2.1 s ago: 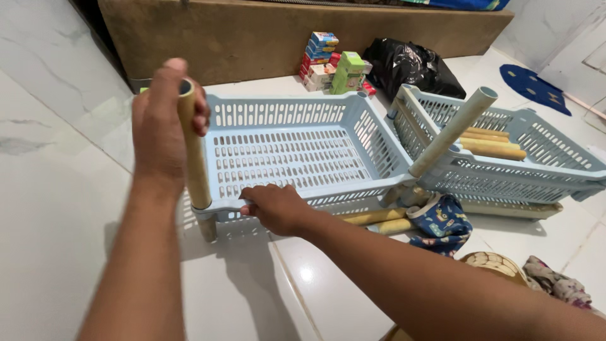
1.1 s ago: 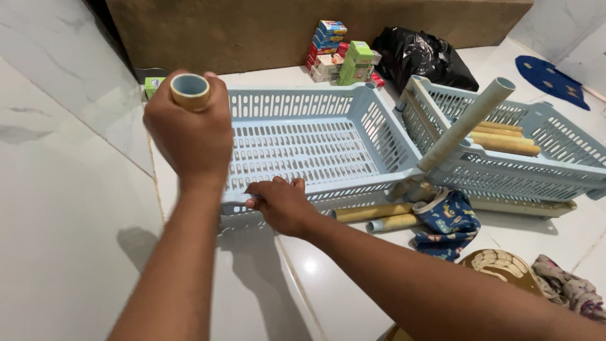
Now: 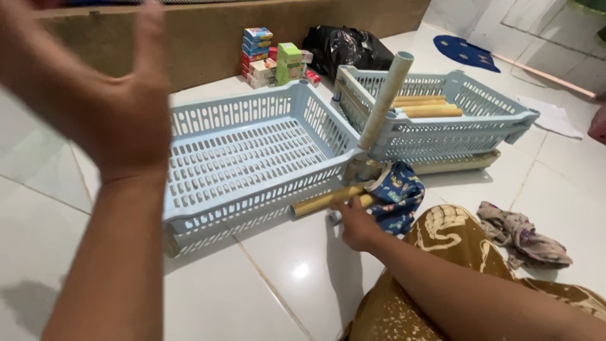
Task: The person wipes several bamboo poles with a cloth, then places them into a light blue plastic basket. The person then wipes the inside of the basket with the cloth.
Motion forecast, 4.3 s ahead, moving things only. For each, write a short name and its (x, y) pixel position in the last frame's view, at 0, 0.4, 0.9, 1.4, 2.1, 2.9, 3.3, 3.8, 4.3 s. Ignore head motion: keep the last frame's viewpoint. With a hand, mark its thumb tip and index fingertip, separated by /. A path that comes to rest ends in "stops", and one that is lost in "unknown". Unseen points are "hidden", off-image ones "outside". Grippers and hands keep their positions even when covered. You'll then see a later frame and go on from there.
bamboo-colored pole: (358, 205) (351, 234) (298, 221) (296, 201) (322, 161) (347, 192) (334, 202) (349, 198) (341, 195)
blue patterned cloth: (398, 196) (398, 196) (398, 196) (393, 200) (298, 218) (303, 246) (339, 212) (364, 190) (318, 210)
left hand: (152, 49)/(82, 25) (299, 194)/(293, 177) (286, 227)/(270, 250) (278, 211)/(269, 235) (295, 182)/(306, 199) (336, 200)/(337, 225) (329, 205)/(329, 229) (344, 217)/(327, 211) (298, 168)/(295, 183)
right hand: (351, 231)/(333, 206) (350, 242)/(338, 234) (282, 230)/(280, 215) (394, 223)/(385, 223) (327, 172)/(326, 155) (333, 180)/(323, 196) (361, 157)/(354, 165) (407, 157)/(387, 163) (340, 160)/(328, 178)

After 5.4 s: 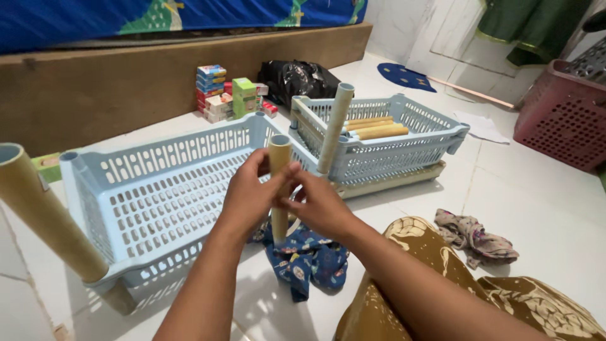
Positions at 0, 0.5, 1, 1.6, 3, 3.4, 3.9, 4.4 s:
light blue plastic basket: (185, 199) (181, 207) (180, 215) (201, 215) (199, 193) (251, 186) (252, 182) (258, 175)
bamboo-colored pole: (279, 189) (302, 138) (285, 107) (289, 83) (272, 80) (275, 79) stops
left hand: (291, 162)/(275, 152) (246, 218)/(230, 226) (269, 251)/(261, 241) (225, 222)/(187, 186) (259, 137)/(240, 124) (286, 84)/(270, 70) (297, 64)/(290, 74) (285, 60)/(282, 68)
right hand: (272, 202)/(276, 185) (292, 145)/(302, 136) (275, 116)/(289, 105) (282, 91)/(295, 77) (287, 147)/(296, 151) (291, 150)/(299, 154) stops

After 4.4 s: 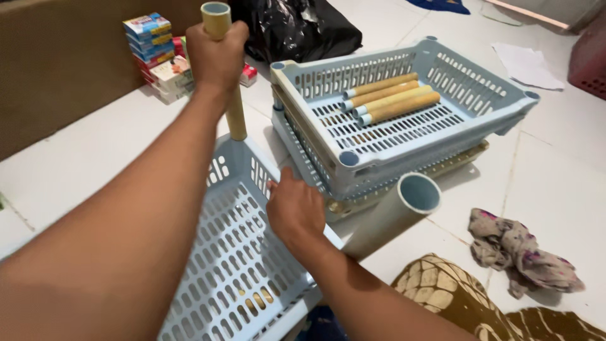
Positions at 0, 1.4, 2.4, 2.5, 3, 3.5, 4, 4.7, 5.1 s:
light blue plastic basket: (213, 260) (117, 308) stops
bamboo-colored pole: (227, 74) (192, 53) stops
bamboo-colored pole: hidden (315, 306) (287, 305) (282, 306) (284, 305) (299, 311) outside (345, 297) (347, 271)
blue patterned cloth: (320, 327) (320, 327) outside outside outside outside (317, 311) (344, 316) (322, 297)
left hand: (242, 21)/(239, 36) outside/(271, 296) outside/(284, 320) outside/(287, 322) outside/(293, 320) outside/(293, 319) outside (278, 323)/(313, 330) (304, 311)/(302, 287)
right hand: (271, 180)/(284, 183) (348, 327)/(334, 308) outside/(295, 325) outside outside (305, 321)/(300, 300) (339, 259)/(366, 242) (368, 239)/(363, 251) (321, 325)/(311, 311)

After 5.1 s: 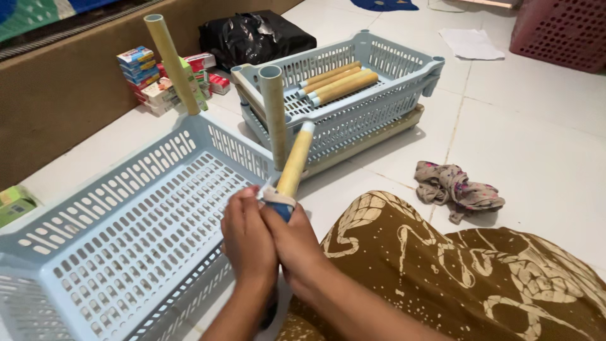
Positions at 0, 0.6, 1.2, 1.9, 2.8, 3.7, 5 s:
light blue plastic basket: (137, 232) (137, 232) (137, 232) (137, 232) (140, 274) (83, 304) (121, 263)
bamboo-colored pole: (287, 185) (199, 170) (98, 175) (23, 217) outside outside outside
blue patterned cloth: (276, 210) (269, 283) stops
left hand: (248, 194)/(253, 192) (228, 188)/(221, 184) (121, 175)/(90, 175) outside (23, 311)/outside outside outside
right hand: (263, 206)/(262, 208) (290, 241)/(288, 199) (194, 166)/(193, 163) (66, 178)/(86, 154) outside outside outside

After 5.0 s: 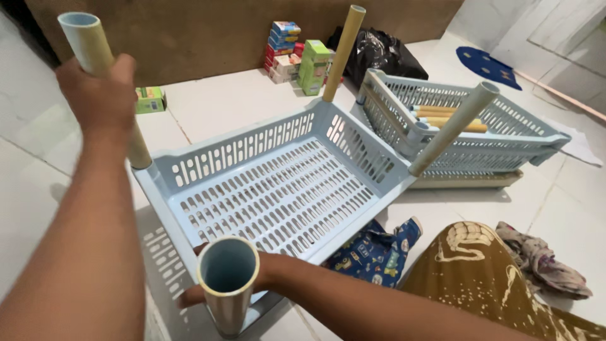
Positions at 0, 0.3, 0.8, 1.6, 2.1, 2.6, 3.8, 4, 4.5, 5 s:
light blue plastic basket: (275, 194) (265, 188) (271, 187) (266, 195) (272, 187) (260, 178) (278, 194) (265, 187) (271, 159) (309, 136)
bamboo-colored pole: (112, 99) (96, 94) (110, 92) (105, 99) (108, 95) (101, 88) (150, 155) (150, 155) hidden hidden
left hand: (125, 61)/(118, 75) (121, 57)/(105, 65) (112, 55)/(107, 63) (125, 50)/(114, 61) (108, 46)/(105, 55) (117, 35)/(106, 45) (376, 238)/(372, 208) (338, 229)/(346, 213) (388, 187)/(380, 174) (440, 135)/(413, 120)
right hand: (176, 310)/(193, 279) (167, 297)/(187, 265) (163, 287)/(183, 258) (162, 292)/(179, 266) (166, 282)/(181, 262) (212, 249)/(214, 223) (428, 156)/(431, 143) (417, 154)/(422, 141) (411, 153)/(411, 145) (467, 157)/(462, 161)

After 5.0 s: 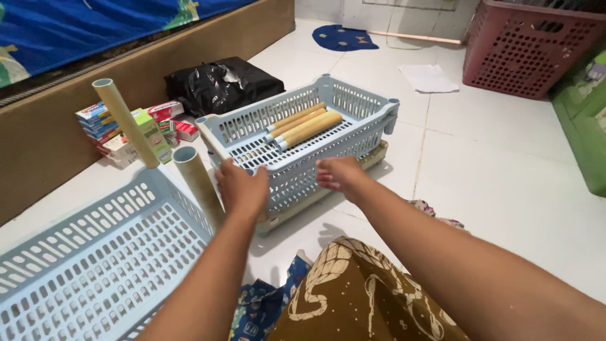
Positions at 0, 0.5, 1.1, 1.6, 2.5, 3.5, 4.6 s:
light blue plastic basket: (301, 134) (301, 132) (301, 132) (306, 134) (327, 145) (309, 156) (315, 127)
left hand: (261, 167)/(231, 162) (251, 169)/(241, 172) (267, 171)/(264, 178) (261, 163)/(247, 175) (239, 162)/(218, 166) (385, 150)/(381, 148) (338, 159)/(340, 154)
right hand: (318, 163)/(320, 166) (306, 144)/(310, 147) (319, 145)/(322, 152) (322, 145)/(324, 150) (321, 161)/(325, 167) (424, 154)/(429, 145) (402, 129)/(399, 135)

